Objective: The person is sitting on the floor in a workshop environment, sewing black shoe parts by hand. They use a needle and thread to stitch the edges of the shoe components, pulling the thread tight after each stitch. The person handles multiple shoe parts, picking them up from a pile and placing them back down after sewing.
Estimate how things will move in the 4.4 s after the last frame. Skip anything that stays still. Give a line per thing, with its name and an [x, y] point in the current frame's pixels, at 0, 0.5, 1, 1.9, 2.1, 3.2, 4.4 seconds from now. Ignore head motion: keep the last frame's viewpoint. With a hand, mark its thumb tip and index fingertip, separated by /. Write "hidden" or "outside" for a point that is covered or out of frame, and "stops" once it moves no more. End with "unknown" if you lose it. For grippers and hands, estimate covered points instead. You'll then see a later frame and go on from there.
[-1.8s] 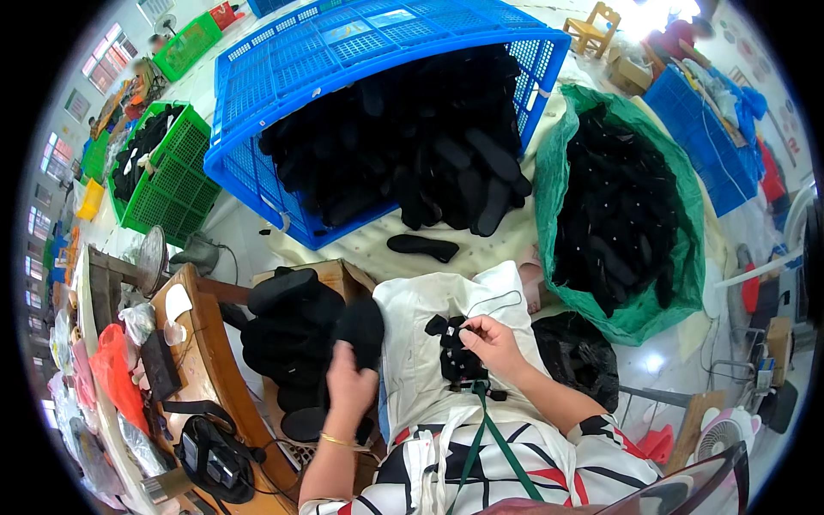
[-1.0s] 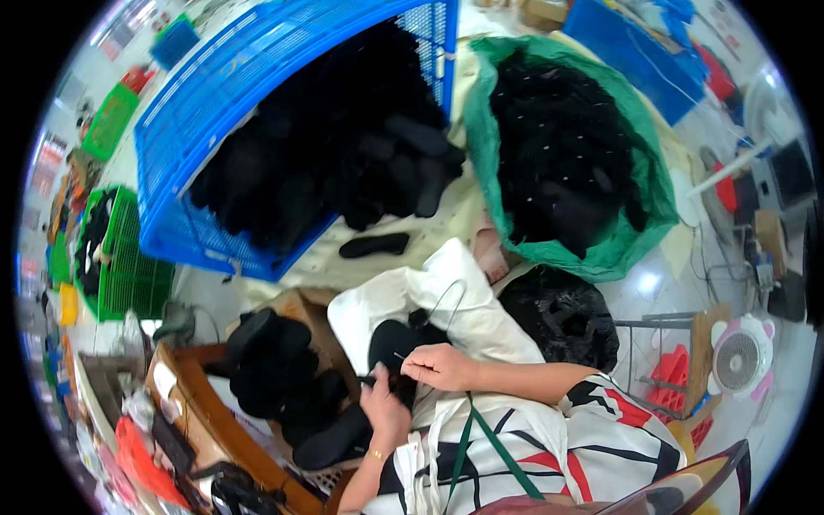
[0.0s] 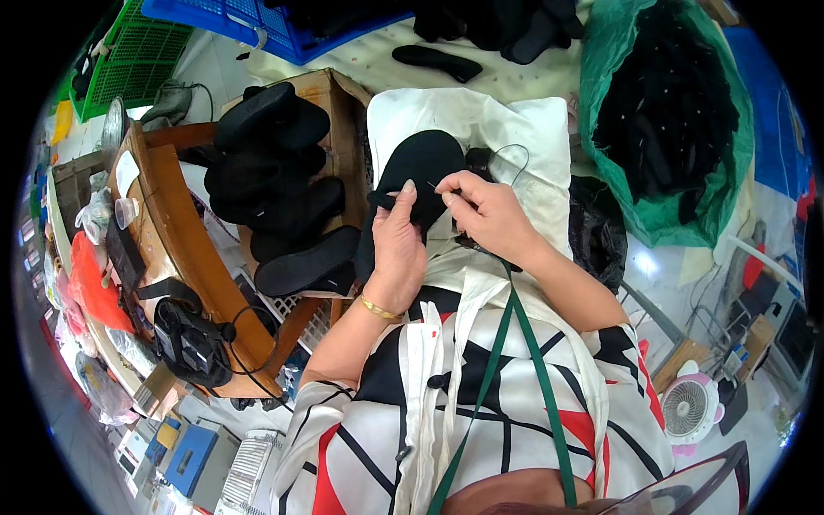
black cloth shoe: [407, 193] [406, 192] [403, 198] [404, 195] [399, 203] [457, 159] [482, 191]
small black bow with rhinestone: [388, 201] [385, 202] [397, 204] [389, 198] [396, 203] [464, 200] [466, 216]
left hand: [406, 185]/[403, 187] [411, 184]/[401, 191] [417, 193]/[410, 200] [415, 186]/[411, 194] [411, 193]/[415, 197] [472, 216]/[459, 199] [470, 216]/[468, 214]
right hand: [448, 197]/[443, 192] [443, 197]/[439, 194] [441, 195]/[441, 202] [437, 195]/[442, 190] [428, 191]/[437, 185] [683, 157]/[676, 166] [626, 190]/[623, 182]

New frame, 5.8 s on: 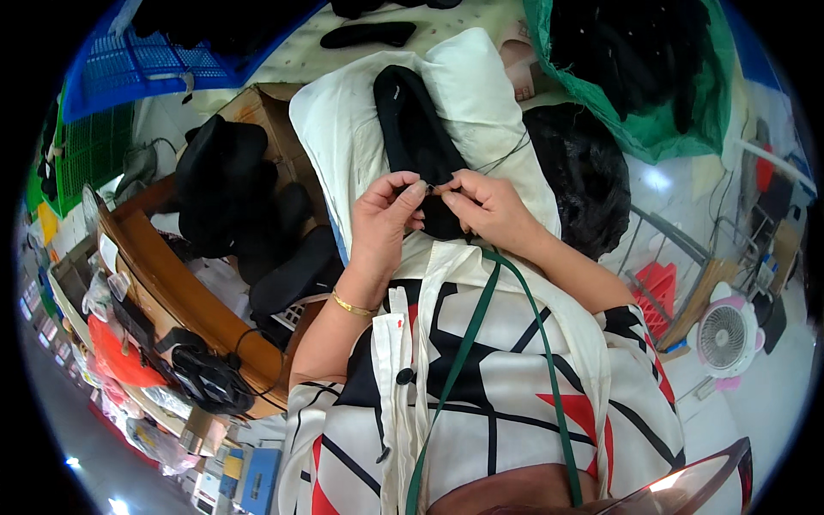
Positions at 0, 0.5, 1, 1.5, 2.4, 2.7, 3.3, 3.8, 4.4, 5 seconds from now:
small black bow with rhinestone: [429, 189] [444, 193] [448, 194] [446, 195] [445, 211] [443, 215] [447, 210] [446, 204] [443, 207] [437, 209]
sewing needle with black thread: [438, 188] hidden hidden hidden [452, 171] [450, 176] [447, 185] [445, 191] [439, 194] [414, 197]
left hand: [418, 186]/[419, 179] [436, 201]/[433, 190] [439, 199]/[436, 190] [442, 202]/[439, 193] [444, 216]/[443, 202] [442, 220]/[441, 211] [435, 215]/[443, 203] [432, 221]/[442, 204] [433, 220]/[438, 206] [427, 223]/[432, 209]
right hand: [448, 198]/[442, 198] [449, 198]/[451, 204] [454, 201]/[455, 203] [449, 197]/[443, 184] [462, 160]/[459, 167] [730, 102]/[731, 116] [546, 109]/[535, 100] [464, 189]/[454, 188] [450, 190]/[447, 184] [428, 196]/[427, 192]

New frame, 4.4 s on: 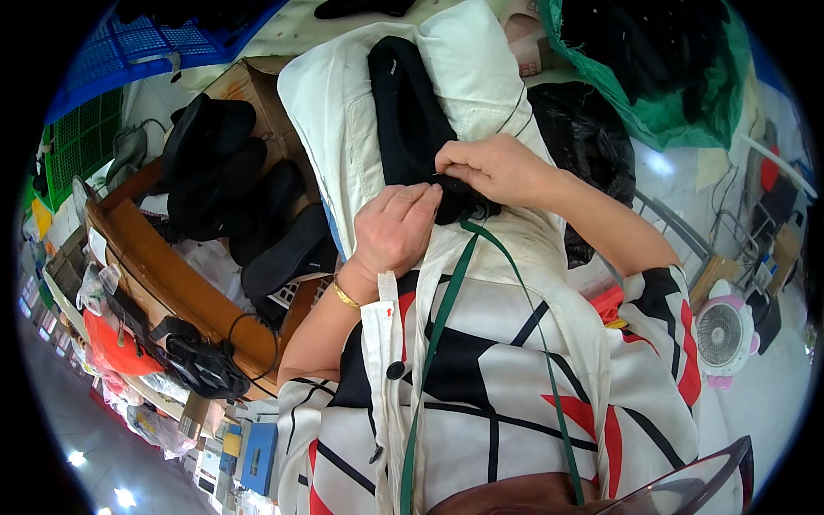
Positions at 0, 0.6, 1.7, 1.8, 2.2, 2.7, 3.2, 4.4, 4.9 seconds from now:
sewing needle with black thread: [438, 175] [410, 179] [456, 119] [446, 115] outside [456, 92] [442, 178] stops
right hand: [450, 171]/[446, 164] [425, 178]/[425, 173] [474, 160]/[477, 148] [468, 151]/[471, 139] outside outside [465, 182]/[467, 178] [461, 204]/[455, 189] [447, 183]/[454, 174]

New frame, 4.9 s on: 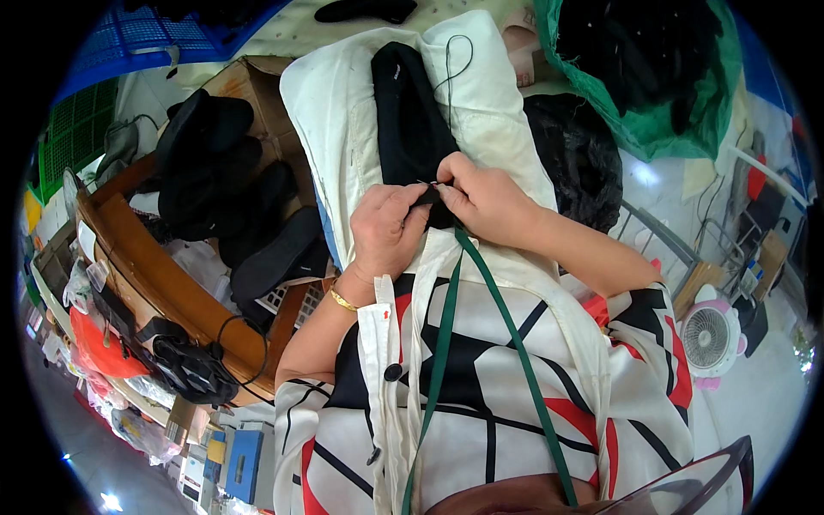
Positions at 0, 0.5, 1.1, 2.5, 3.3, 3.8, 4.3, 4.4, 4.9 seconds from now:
black cloth shoe: [415, 129] [410, 129] [410, 145] [423, 136] [320, 154] [350, 160] stops
small black bow with rhinestone: [433, 187] [436, 191] [435, 188] [433, 175] [266, 145] [308, 122] [317, 124] [319, 128] [328, 127]
sewing needle with black thread: [436, 184] [413, 173] [379, 125] hidden [702, 35] [566, 46] [312, 82] [318, 90] [331, 91]
left hand: [422, 205]/[423, 189] [422, 210]/[429, 192] [425, 210]/[427, 189] [429, 206]/[402, 198] [253, 95]/[261, 84] [290, 108]/[287, 114] [322, 136]/[306, 123] [320, 139]/[304, 127] [327, 140]/[315, 131]
right hand: [445, 188]/[452, 179] [431, 175]/[434, 170] [375, 119]/[396, 127] unknown

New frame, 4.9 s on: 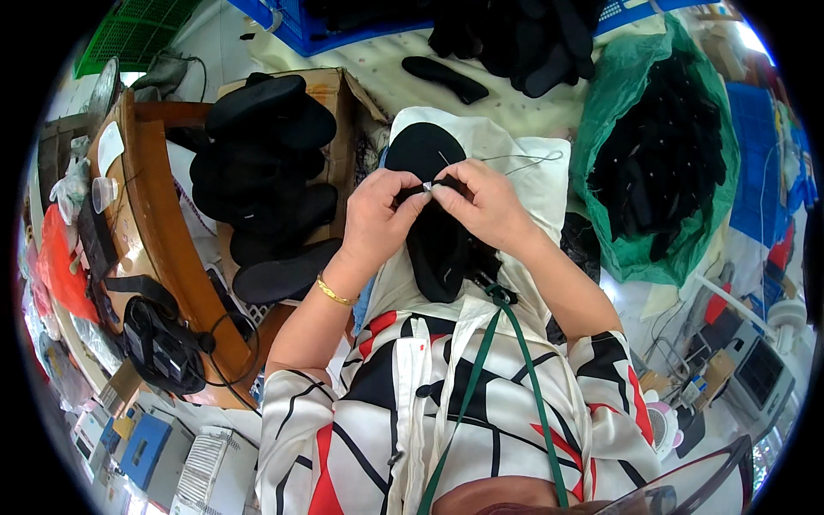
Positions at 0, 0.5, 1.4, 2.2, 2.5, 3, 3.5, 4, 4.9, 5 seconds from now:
small black bow with rhinestone: [427, 187] [426, 174] [418, 172] [406, 176] [407, 178] [413, 180] [417, 179] stops
sewing needle with black thread: [444, 158] [481, 173] [551, 199] [430, 181] [422, 183] [420, 182] [423, 179] [429, 175] stops
left hand: [422, 197]/[415, 184] [424, 191]/[425, 167] [422, 188]/[416, 172] [404, 170]/[397, 166] [409, 170]/[402, 170] [410, 168]/[407, 177] stops
right hand: [437, 196]/[447, 184] [482, 174]/[498, 184] [532, 216]/[528, 210] [438, 197]/[436, 196] [435, 199]/[435, 194] [431, 201]/[437, 194] [439, 200]/[441, 195] [444, 194]/[446, 191] stops

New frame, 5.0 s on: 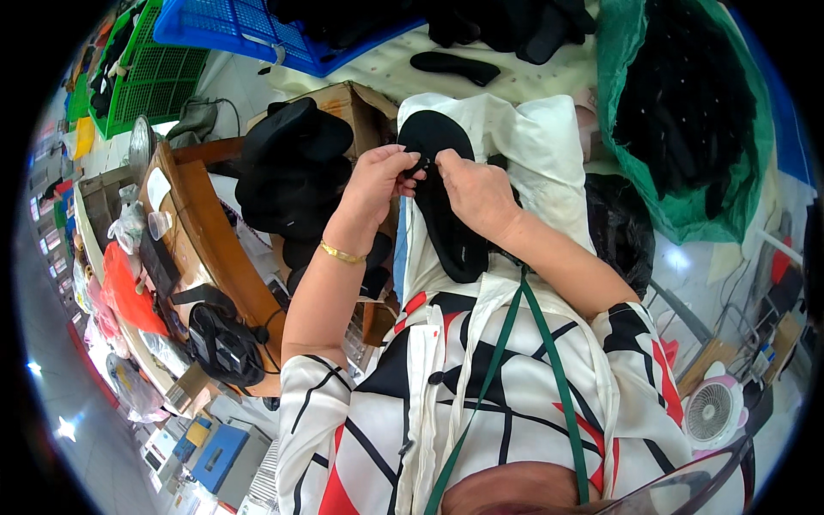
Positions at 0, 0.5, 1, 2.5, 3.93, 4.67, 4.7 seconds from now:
sewing needle with black thread: [433, 162] [433, 162] [432, 162] hidden hidden [452, 145] [453, 151]
left hand: [414, 152]/[415, 159] [415, 153]/[412, 162] [416, 155]/[413, 162] [410, 139]/[416, 158] [427, 168]/[423, 136] [429, 154]/[431, 131] [428, 152]/[431, 129]
right hand: [444, 171]/[448, 166] [445, 174]/[451, 169] [442, 167]/[449, 163] [741, 145]/[736, 150] [472, 110]/[484, 109] [453, 136]/[445, 161] [453, 141]/[447, 165]

